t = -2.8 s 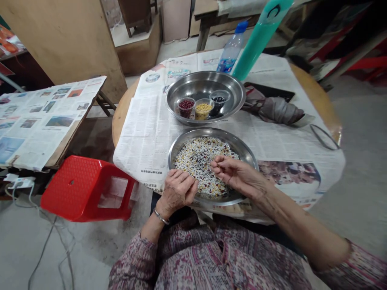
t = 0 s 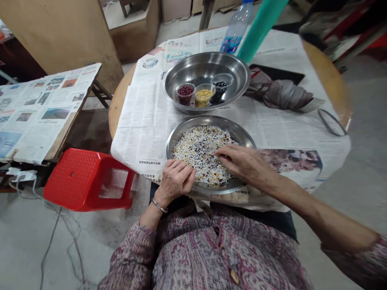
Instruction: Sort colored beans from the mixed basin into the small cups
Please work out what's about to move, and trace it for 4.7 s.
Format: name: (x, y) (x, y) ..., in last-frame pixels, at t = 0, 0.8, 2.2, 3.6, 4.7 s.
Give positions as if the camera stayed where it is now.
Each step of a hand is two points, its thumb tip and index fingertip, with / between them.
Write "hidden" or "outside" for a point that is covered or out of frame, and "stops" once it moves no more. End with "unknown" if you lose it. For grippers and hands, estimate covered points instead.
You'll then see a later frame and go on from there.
left hand: (195, 170)/(190, 178) (195, 170)/(190, 177) (195, 170)/(190, 178) (184, 168)/(189, 169) (183, 166)/(188, 163)
right hand: (218, 159)/(213, 161) (216, 175)/(218, 180) (207, 122)/(206, 121) (198, 179)/(190, 180) (189, 151)/(188, 152)

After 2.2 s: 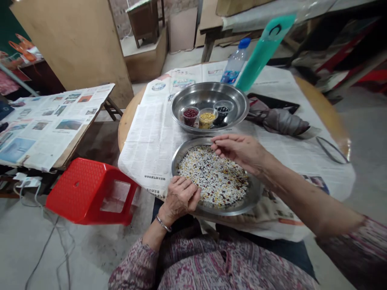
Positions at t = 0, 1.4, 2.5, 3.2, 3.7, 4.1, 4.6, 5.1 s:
left hand: (201, 188)/(196, 196) (190, 185)/(195, 186) (190, 183)/(194, 181) (193, 171)/(199, 166) (229, 162)/(226, 154) (224, 192)/(228, 189) (221, 164)/(220, 158) (244, 188)/(242, 184)
right hand: (213, 143)/(211, 142) (204, 198)/(196, 198) (195, 168)/(194, 169) (238, 173)/(228, 169) (249, 174)/(240, 171) (254, 173)/(245, 166) (257, 174)/(247, 165) (271, 174)/(258, 159)

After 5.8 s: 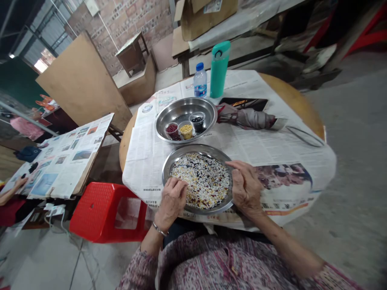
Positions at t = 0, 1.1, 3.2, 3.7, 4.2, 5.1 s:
left hand: (186, 186)/(190, 186) (172, 191)/(177, 185) unknown
right hand: (235, 172)/(225, 164) (190, 191)/(183, 193) (163, 172)/(146, 169) unknown

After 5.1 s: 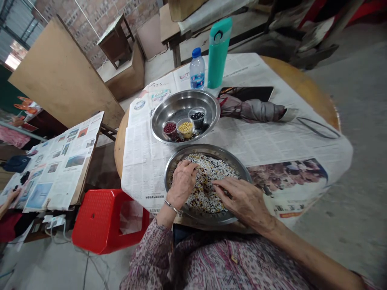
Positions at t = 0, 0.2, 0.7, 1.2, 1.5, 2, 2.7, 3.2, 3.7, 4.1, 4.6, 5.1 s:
left hand: (196, 169)/(200, 167) (197, 169)/(201, 169) (196, 172)/(199, 172) (193, 177)/(197, 175) (195, 184)/(196, 183) (195, 191)/(199, 194) (200, 201)/(197, 189) (198, 188)/(205, 184) (195, 200)/(195, 196) (195, 208)/(192, 199) (184, 194)/(190, 194) (190, 214)/(188, 208)
right hand: (217, 185)/(213, 184) (216, 185)/(213, 185) (217, 186)/(213, 185) (216, 187)/(213, 185) (216, 187)/(212, 186) (203, 169)/(201, 172) (208, 168)/(203, 167) (199, 184)/(198, 183) (192, 176)/(189, 178) (192, 174)/(186, 174) (193, 188)/(190, 189) (193, 186)/(191, 189)

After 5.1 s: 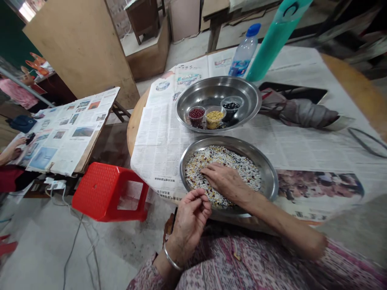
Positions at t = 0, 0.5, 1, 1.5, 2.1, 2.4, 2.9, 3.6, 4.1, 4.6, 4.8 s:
small handful of dark beans: hidden hidden hidden hidden (206, 200) (210, 193) (211, 188) (215, 180) (217, 182) (218, 186) (218, 185)
left hand: (206, 198)/(203, 192) (204, 196)/(203, 190) (205, 188)/(208, 192) (210, 205)/(208, 204) (200, 186)/(211, 185) (201, 180)/(212, 180) (208, 181)/(209, 173) (219, 183)/(215, 166) (220, 181)/(217, 167) stops
right hand: (208, 174)/(204, 177) (210, 170)/(206, 172) (213, 179)/(207, 179) (194, 180)/(190, 182) (216, 176)/(208, 176) (219, 189)/(203, 181) (228, 183)/(221, 180) (239, 190)/(232, 183) (225, 191)/(222, 188) (224, 184)/(223, 188) (225, 180)/(224, 186)

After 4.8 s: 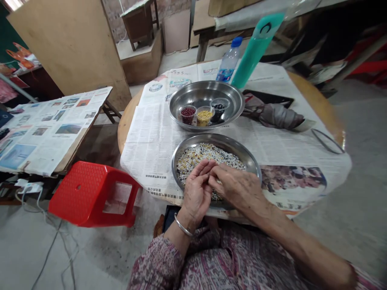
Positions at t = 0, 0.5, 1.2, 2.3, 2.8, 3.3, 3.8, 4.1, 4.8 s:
small handful of dark beans: (208, 179) (219, 160) hidden hidden hidden hidden hidden hidden hidden
small pinch of black beans: hidden hidden hidden (190, 180) (189, 181) (190, 181) (199, 184) (207, 182) (221, 109)
left hand: (212, 176)/(208, 161) (210, 173)/(207, 161) (199, 167)/(199, 164) (187, 169)/(189, 169) (186, 171)/(188, 170) (186, 171)/(188, 170) (198, 172)/(203, 170) (201, 174)/(206, 172) (202, 178)/(200, 179)
right hand: (214, 174)/(214, 180) (219, 159)/(218, 164) (223, 160)/(220, 161) (224, 180)/(224, 184) (206, 178)/(205, 182) (212, 175)/(211, 177) (218, 173)/(219, 176) (211, 179)/(210, 181) (219, 113)/(217, 111)

